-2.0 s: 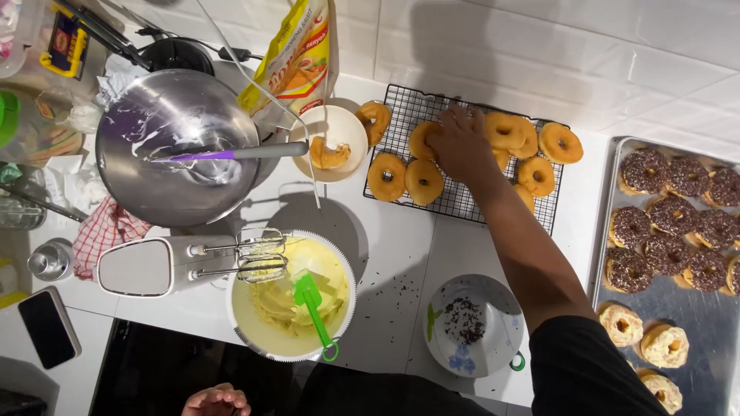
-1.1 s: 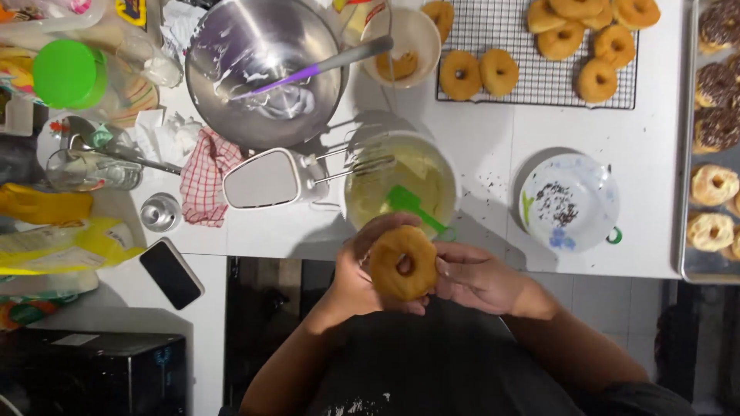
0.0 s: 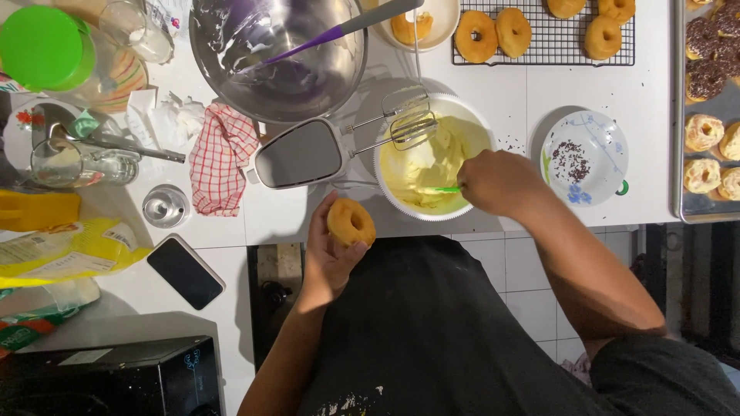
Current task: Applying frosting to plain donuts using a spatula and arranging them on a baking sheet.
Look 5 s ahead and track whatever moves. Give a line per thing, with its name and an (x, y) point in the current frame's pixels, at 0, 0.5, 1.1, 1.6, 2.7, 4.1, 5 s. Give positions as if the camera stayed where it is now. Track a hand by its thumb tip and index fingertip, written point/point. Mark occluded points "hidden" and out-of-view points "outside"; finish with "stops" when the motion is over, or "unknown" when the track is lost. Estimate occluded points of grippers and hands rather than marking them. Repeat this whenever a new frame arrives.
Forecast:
ring donut (first one frosted): (350, 223) (382, 202) (469, 226) (476, 241) (511, 223) (535, 215) (536, 181)
green spatula: (442, 190) (492, 172) (548, 209) (578, 206) (555, 221) (576, 208) (556, 218)
left hand: (363, 242)/(330, 195) (372, 233)/(370, 175) (414, 218)/(498, 210) (433, 204)/(507, 210) (509, 298)/(487, 162) (555, 274)/(514, 186) (541, 241)/(509, 149)
right hand: (470, 184)/(478, 199) (536, 184)/(523, 176) (613, 236)/(613, 225) (639, 237)/(645, 229) (605, 258)/(613, 253) (630, 248)/(643, 243) (605, 242)/(616, 247)

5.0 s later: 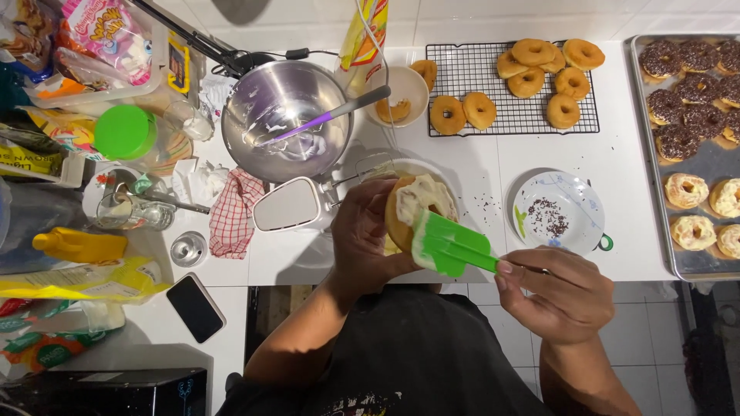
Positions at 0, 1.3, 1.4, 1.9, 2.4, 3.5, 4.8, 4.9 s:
ring donut (first one frosted): (419, 213) (386, 191) (388, 192) (347, 214) (373, 226) (393, 235) (381, 234) (381, 238)
green spatula: (460, 248) (462, 225) (443, 223) (412, 230) (487, 235) (446, 233) (459, 219) (438, 224)
left hand: (429, 260)/(395, 189) (398, 226)/(355, 183) (403, 228)/(359, 186) (345, 241)/(330, 197) (368, 242)/(369, 199) (388, 262)/(385, 209) (359, 256)/(384, 201) (362, 257)/(387, 204)
right hand: (499, 268)/(506, 272) (491, 254)/(486, 250) (473, 252)/(466, 247) (426, 239)/(433, 247) (513, 265)/(507, 251) (489, 266)/(490, 260) (507, 256)/(513, 249) (488, 259)/(492, 249)

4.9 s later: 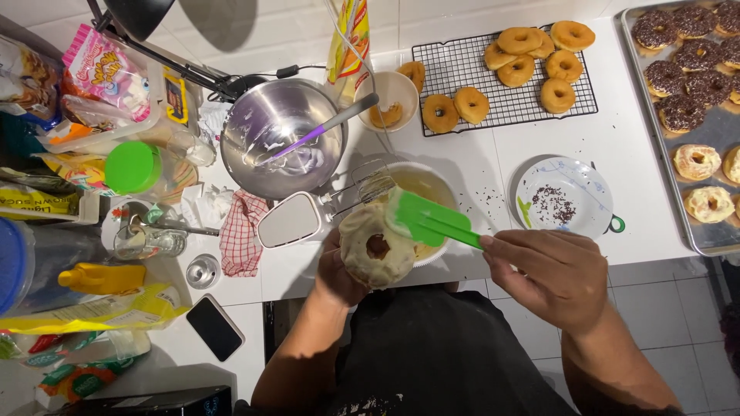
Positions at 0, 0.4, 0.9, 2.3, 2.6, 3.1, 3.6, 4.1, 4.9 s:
ring donut (first one frosted): (377, 245) (369, 250) (371, 246) (365, 287) (322, 241) (457, 255) outside outside outside
green spatula: (439, 223) (456, 224) (441, 250) (437, 230) (459, 217) (385, 215) stops
left hand: (359, 266)/(380, 211) (356, 264)/(376, 216) (363, 261)/(380, 220) (380, 297)/(360, 247) (331, 260)/(326, 202) (419, 261)/(430, 241) (694, 240)/(708, 231) outside outside
right hand: (483, 255)/(485, 245) (498, 260)/(500, 248) (470, 282)/(473, 275) (489, 274)/(490, 264) (485, 242)/(485, 236) (511, 238)/(470, 231) outside/(723, 233) outside outside

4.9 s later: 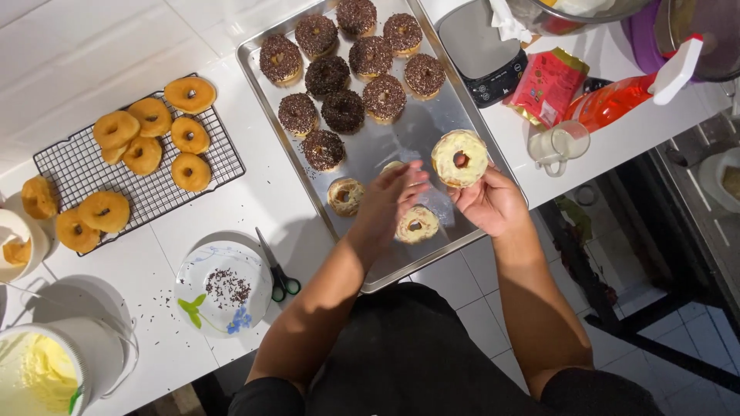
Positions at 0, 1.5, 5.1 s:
ring donut (first one frosted): (459, 158) (428, 163) (428, 163)
ring donut (second one frosted): (116, 128) (116, 128) (39, 204)
left hand: (413, 169)/(419, 162) outside outside
right hand: (473, 162)/(467, 154) (138, 235)/(135, 214) (33, 205)/(22, 203)

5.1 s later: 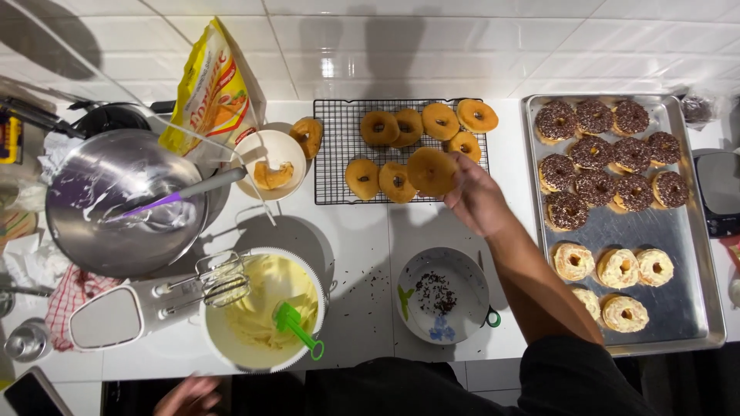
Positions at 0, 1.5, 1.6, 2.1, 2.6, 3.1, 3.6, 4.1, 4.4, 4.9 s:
green spatula: (295, 326) (255, 301) (245, 300) (265, 340) (294, 337) (232, 400) (251, 393) (226, 415) (282, 399) (254, 412)
ring donut (second one frosted): (431, 171) (101, 390) (111, 385) (127, 372) (139, 375) (175, 376) (203, 382) outside outside (183, 380)
left hand: (241, 404)/(227, 356) (100, 412)/(78, 369) (104, 404)/(88, 366) (124, 395)/(98, 357) (108, 414)/(124, 348) (109, 386)/(197, 338) (150, 358)/(230, 353) (168, 379)/(246, 381) (137, 402)/(214, 385) (115, 382)/(188, 342)
right hand: (451, 175)/(434, 168) (278, 314)/(282, 317) (273, 316)/(278, 320) (283, 331)/(291, 338) (321, 343)/(314, 334) outside/(265, 413) outside/(275, 415) outside outside outside

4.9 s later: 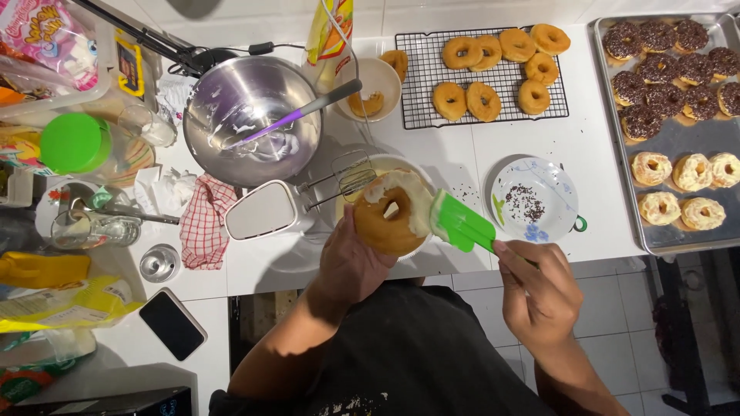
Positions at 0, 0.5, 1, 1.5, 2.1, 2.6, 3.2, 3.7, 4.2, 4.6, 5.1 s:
green spatula: (467, 225) (463, 236) (490, 228) (462, 222) (484, 223) (491, 238) (467, 248) (400, 203) (411, 243) (443, 240) (450, 246)
ring donut (second one frosted): (393, 213) (394, 203) (395, 195) (396, 196) (400, 211) (403, 218) (391, 219) (281, 217) (288, 229) (342, 216) (349, 217)
left hand: (351, 204)/(394, 181) (352, 200)/(394, 170) (374, 232)/(362, 166) (379, 238)/(358, 175) (405, 260)/(354, 199) (420, 256)/(355, 229) (415, 267)/(336, 228) (317, 253)/(235, 235) (315, 255)/(248, 236) (367, 249)/(303, 222) (386, 252)/(301, 235)
right hand: (507, 256)/(500, 248) (502, 264)/(498, 253) (510, 267)/(509, 254) (485, 264)/(487, 253) (518, 267)/(514, 253) (530, 282)/(529, 273) (496, 289)/(496, 277) (427, 220)/(429, 221) (434, 241)/(441, 248) (481, 269)/(480, 258) (498, 275)/(496, 272)

